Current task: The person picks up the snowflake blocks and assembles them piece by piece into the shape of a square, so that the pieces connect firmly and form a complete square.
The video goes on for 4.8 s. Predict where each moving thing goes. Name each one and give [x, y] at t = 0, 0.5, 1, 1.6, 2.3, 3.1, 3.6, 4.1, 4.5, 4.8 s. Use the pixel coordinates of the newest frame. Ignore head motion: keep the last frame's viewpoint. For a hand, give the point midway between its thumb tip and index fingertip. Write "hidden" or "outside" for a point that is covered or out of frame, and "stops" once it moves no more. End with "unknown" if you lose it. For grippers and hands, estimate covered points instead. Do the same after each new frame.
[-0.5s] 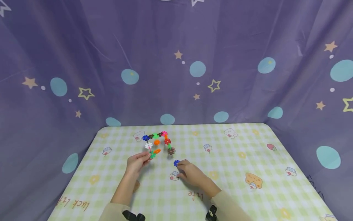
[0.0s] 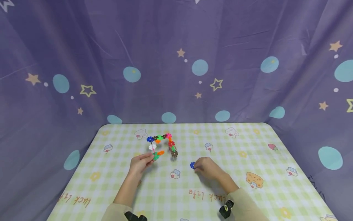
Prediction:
multicolored snowflake block frame: [162, 145] [166, 146] [170, 148] [174, 150] [176, 151] [151, 133] [150, 135] [157, 139] [163, 143] [168, 145]
blue snowflake block: [193, 165] [193, 165] [186, 164] [179, 158] [179, 160] [155, 137] [155, 139] [161, 143] [167, 148] [171, 150]
orange snowflake block: [158, 141] [158, 141] [158, 141] [158, 141] [158, 141] [158, 141] [159, 141] [170, 154] [186, 165] [191, 170]
orange snowflake block: [161, 153] [164, 153] [168, 155] [172, 158] [173, 161] [150, 141] [149, 142] [156, 146] [161, 150] [165, 151]
left hand: [150, 155] [153, 155] [157, 157] [161, 159] [162, 160] [141, 144] [139, 145] [145, 149] [150, 152] [154, 153]
right hand: [190, 169] [188, 166] [183, 163] [177, 157] [175, 158] [156, 152] [151, 150] [166, 163] [180, 174] [186, 171]

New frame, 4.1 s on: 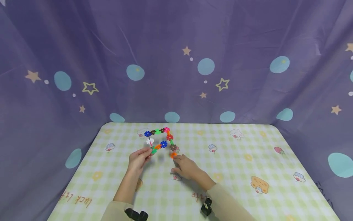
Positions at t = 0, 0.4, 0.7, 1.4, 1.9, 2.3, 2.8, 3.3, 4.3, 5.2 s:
multicolored snowflake block frame: [160, 140] [166, 144] [171, 146] [174, 148] [177, 152] [178, 153] [179, 154] [181, 150] [181, 152] [177, 149]
blue snowflake block: [164, 144] [170, 150] [174, 151] [177, 154] [179, 158] [180, 160] [180, 161] [181, 158] [181, 162] [177, 157]
orange snowflake block: [173, 155] [189, 168] [194, 173] [192, 170] [188, 159] [188, 159] [187, 160] [188, 159] [188, 163] [184, 157]
orange snowflake block: [158, 147] [164, 151] [168, 153] [171, 155] [173, 159] [174, 161] [175, 161] [174, 159] [175, 162] [170, 157]
left hand: [148, 149] [153, 153] [157, 155] [160, 157] [161, 159] [163, 160] [164, 160] [165, 159] [164, 158] [160, 156]
right hand: [168, 164] [183, 177] [189, 174] [187, 170] [185, 158] [185, 158] [184, 160] [183, 161] [182, 163] [185, 160]

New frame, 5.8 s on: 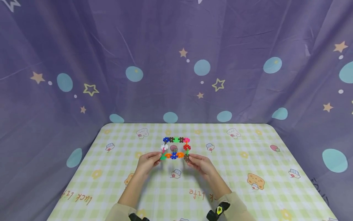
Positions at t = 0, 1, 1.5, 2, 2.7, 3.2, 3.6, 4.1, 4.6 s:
multicolored snowflake block frame: [175, 148] [175, 148] [177, 148] [178, 151] [174, 153] [175, 153] [178, 157] [182, 156] [183, 154]
blue snowflake block: [174, 156] [171, 158] hidden hidden hidden hidden hidden [181, 166] [182, 164]
orange snowflake block: [180, 155] [178, 158] [180, 158] [180, 159] [180, 161] [182, 163] [185, 167] [187, 165] [188, 164]
orange snowflake block: [168, 156] hidden hidden hidden hidden hidden hidden [175, 164] [176, 163]
left hand: [158, 154] [174, 156] [175, 157] [175, 157] [177, 160] [179, 162] [182, 166] [166, 156] [166, 162]
right hand: [184, 156] [182, 156] [184, 156] [184, 158] [182, 160] [183, 162] [186, 165] [189, 165] [190, 164]

